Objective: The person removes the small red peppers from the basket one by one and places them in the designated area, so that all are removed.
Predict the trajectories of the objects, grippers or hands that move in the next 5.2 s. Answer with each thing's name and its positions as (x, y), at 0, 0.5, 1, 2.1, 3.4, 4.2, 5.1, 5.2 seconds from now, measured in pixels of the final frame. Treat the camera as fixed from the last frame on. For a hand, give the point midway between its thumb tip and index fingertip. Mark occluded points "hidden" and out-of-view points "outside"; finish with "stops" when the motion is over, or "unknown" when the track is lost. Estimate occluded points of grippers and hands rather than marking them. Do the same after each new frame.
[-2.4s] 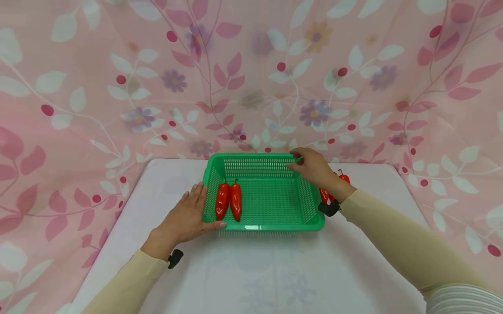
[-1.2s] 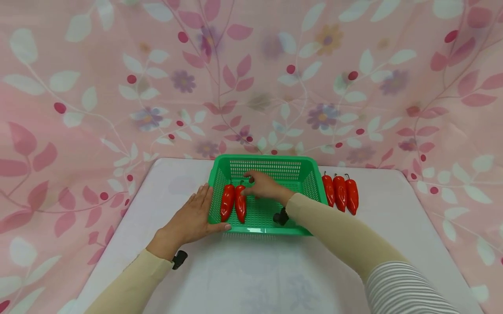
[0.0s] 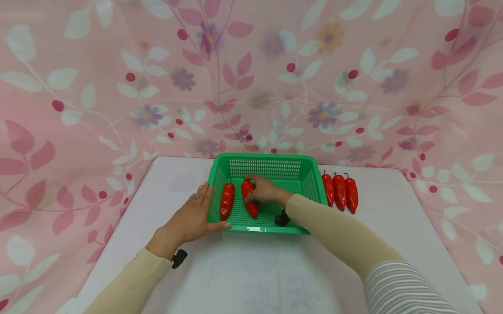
small red pepper: (249, 199) (258, 191) (266, 184) (290, 174) (340, 169) (365, 180) (370, 189) (371, 190)
right hand: (243, 191) (252, 182) (262, 174) (286, 162) (335, 157) (359, 169) (366, 179) (367, 180)

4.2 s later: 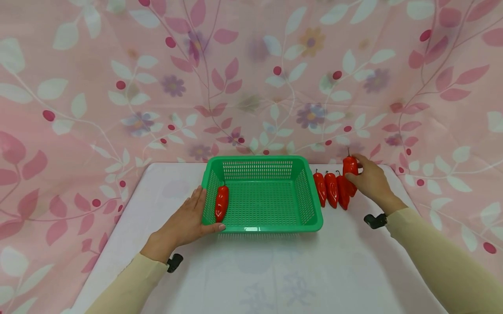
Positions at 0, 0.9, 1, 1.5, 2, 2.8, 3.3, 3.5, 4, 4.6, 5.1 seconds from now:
small red pepper: (350, 175) (356, 184) (357, 185) (357, 188) (355, 190) stops
right hand: (348, 166) (356, 175) (356, 177) (356, 180) (354, 183) (348, 173) (317, 159) (298, 156) (250, 166) (227, 184) (219, 193)

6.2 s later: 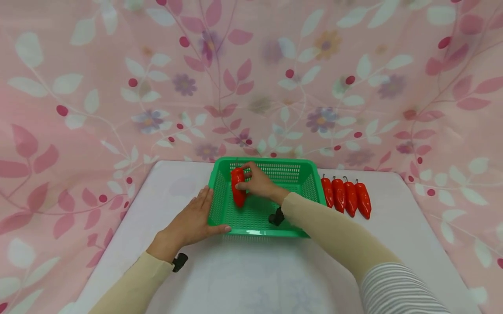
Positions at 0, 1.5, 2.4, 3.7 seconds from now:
small red pepper: (238, 187) (314, 170) (364, 180) (374, 198)
right hand: (237, 178) (312, 157) (361, 171) (374, 190)

